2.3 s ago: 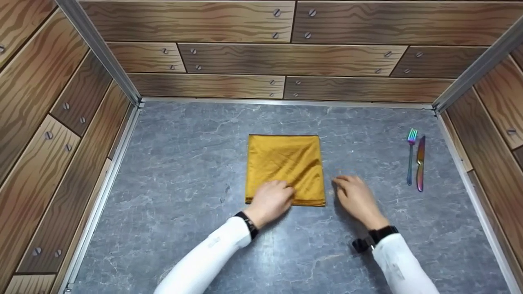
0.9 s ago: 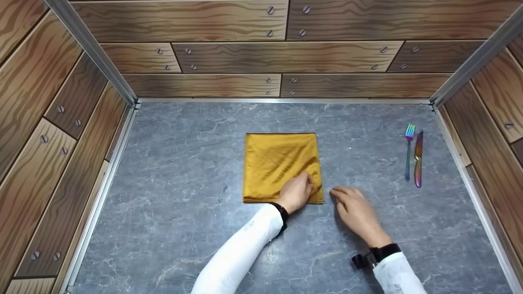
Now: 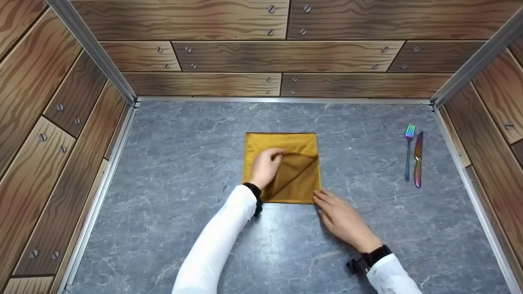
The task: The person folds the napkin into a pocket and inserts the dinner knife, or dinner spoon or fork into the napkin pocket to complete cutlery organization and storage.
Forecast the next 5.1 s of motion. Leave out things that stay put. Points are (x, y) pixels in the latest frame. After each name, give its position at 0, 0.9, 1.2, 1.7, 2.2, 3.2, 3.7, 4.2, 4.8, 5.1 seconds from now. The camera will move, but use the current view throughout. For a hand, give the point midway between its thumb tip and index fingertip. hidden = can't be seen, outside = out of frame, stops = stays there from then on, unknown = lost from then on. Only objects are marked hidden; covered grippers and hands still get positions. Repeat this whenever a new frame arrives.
left hand: (291, 157) (268, 147) (263, 146) (260, 146) (260, 146) (277, 160) (277, 186) stops

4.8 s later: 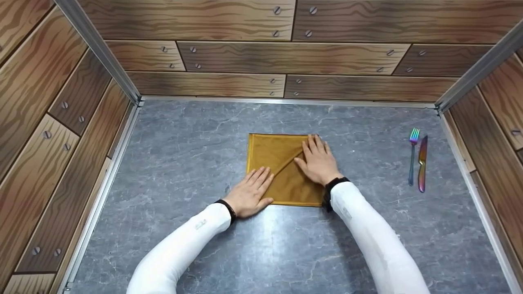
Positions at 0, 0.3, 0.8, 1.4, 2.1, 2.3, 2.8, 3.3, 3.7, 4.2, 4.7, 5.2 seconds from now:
right hand: (306, 153) (308, 152) (307, 151) (310, 151) (291, 173) (299, 163) (308, 151) (309, 150) unknown

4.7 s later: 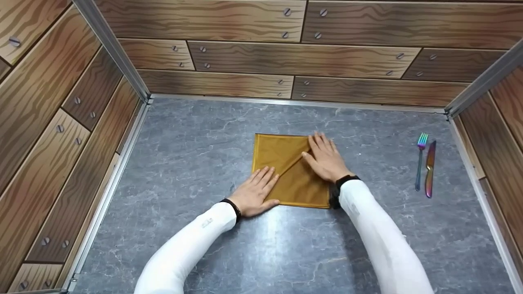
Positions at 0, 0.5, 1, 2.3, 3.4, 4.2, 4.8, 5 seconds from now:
mustard yellow cloth napkin: (290, 171) (290, 170) (290, 170) (302, 181) (309, 186) (303, 186) (243, 147) (243, 172)
left hand: (286, 190) (275, 177) (256, 189) (277, 209) (289, 213) (280, 219) (256, 204) (268, 215)
right hand: (312, 149) (309, 162) (307, 167) (304, 182) (274, 161) (279, 147) (268, 111) (280, 133)

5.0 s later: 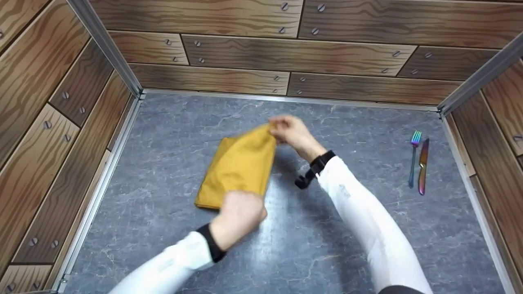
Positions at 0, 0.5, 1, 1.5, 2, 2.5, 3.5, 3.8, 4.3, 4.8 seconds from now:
mustard yellow cloth napkin: (239, 170) (263, 179) (279, 181) (284, 181) stops
left hand: (264, 213) (300, 224) (322, 223) (328, 222) (296, 180) (275, 160) unknown
right hand: (276, 130) (307, 152) (319, 153) (324, 153) (321, 152) (311, 161) (311, 162) (308, 172) (308, 194) (312, 199)

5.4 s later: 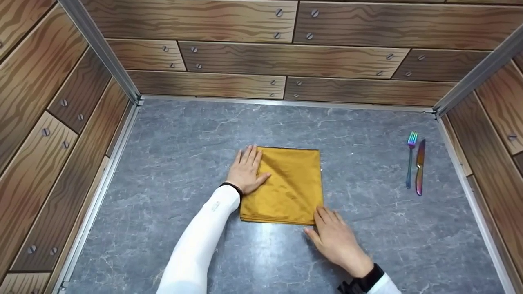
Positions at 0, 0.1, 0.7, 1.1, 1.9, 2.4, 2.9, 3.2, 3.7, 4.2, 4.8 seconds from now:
left hand: (273, 165) (273, 165) (267, 168) (261, 187) (269, 213) (267, 212) (266, 215) (264, 215) (262, 212) (261, 201) (264, 204)
right hand: (316, 221) (316, 221) (324, 204) (325, 187) (318, 164) (318, 165) (317, 180) (321, 212) (322, 218) (319, 216) (325, 206)

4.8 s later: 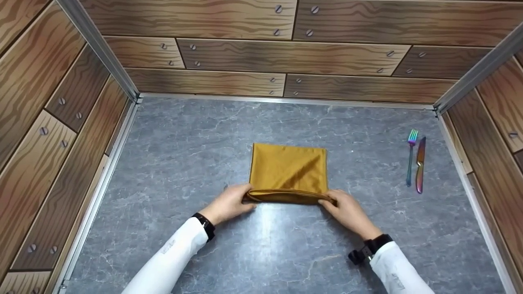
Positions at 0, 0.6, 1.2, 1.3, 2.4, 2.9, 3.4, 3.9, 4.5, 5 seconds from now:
left hand: (264, 202) (262, 195) (264, 182) (264, 180) (263, 174) (263, 173) (264, 172) (262, 171) (273, 168) (285, 181)
right hand: (325, 204) (330, 202) (331, 189) (331, 188) (331, 184) stops

